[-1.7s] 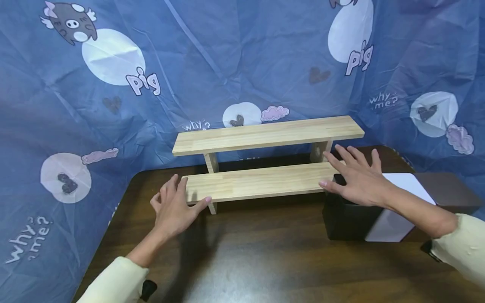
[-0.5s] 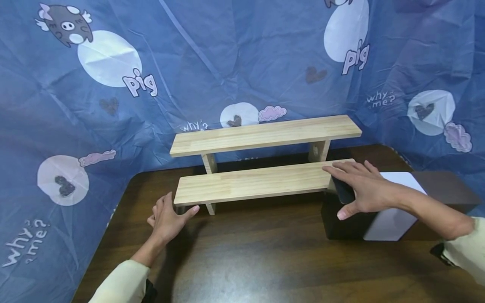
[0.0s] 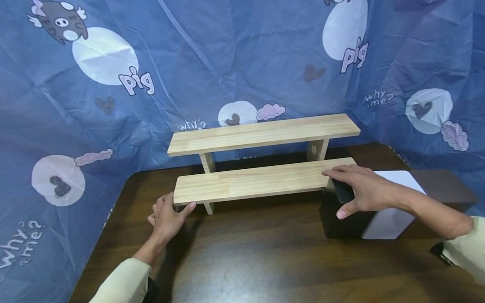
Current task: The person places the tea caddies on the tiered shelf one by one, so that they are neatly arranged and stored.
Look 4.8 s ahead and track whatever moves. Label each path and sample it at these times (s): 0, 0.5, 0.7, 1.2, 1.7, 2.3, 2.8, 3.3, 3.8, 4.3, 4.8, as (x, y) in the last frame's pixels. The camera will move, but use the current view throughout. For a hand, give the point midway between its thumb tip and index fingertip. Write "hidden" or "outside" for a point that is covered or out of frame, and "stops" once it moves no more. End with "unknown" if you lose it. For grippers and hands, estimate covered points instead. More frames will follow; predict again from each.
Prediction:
black tea caddy: (349, 208) (349, 208) (348, 207) (332, 202) (314, 199) (284, 190) (259, 182) (242, 177) (232, 174) (222, 169) (218, 167)
right hand: (321, 191) (321, 192) (320, 192) (308, 184) (287, 182) (255, 174) (232, 166) (215, 162) (205, 160) (196, 156) (194, 155)

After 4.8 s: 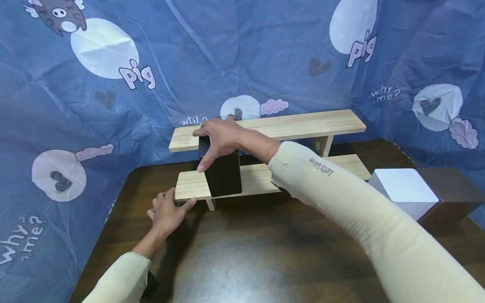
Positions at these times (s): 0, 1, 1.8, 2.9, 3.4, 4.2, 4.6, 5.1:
right hand: (196, 152) (204, 142) (267, 148) (335, 167) (379, 177) (383, 187) (382, 187) (379, 189)

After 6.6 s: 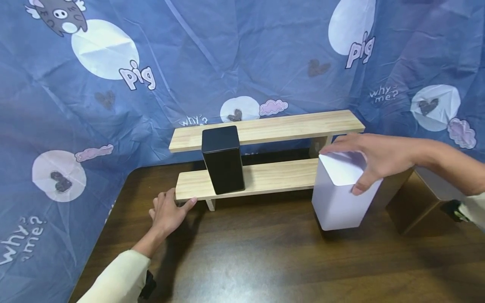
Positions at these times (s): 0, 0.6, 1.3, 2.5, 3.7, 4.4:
white tea caddy: (345, 190) (314, 165) (291, 156) (287, 154) stops
right hand: (326, 171) (297, 146) (275, 137) (286, 129) (356, 157) (398, 174)

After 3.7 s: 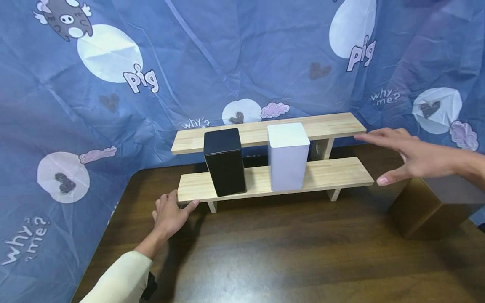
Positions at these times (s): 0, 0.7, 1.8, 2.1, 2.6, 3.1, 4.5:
brown tea caddy: (435, 205) (435, 205) (435, 205) (433, 205) (427, 204) (421, 196) (382, 165)
right hand: (357, 160) (400, 176) (413, 189) (412, 189) (408, 188) (403, 181) (366, 150)

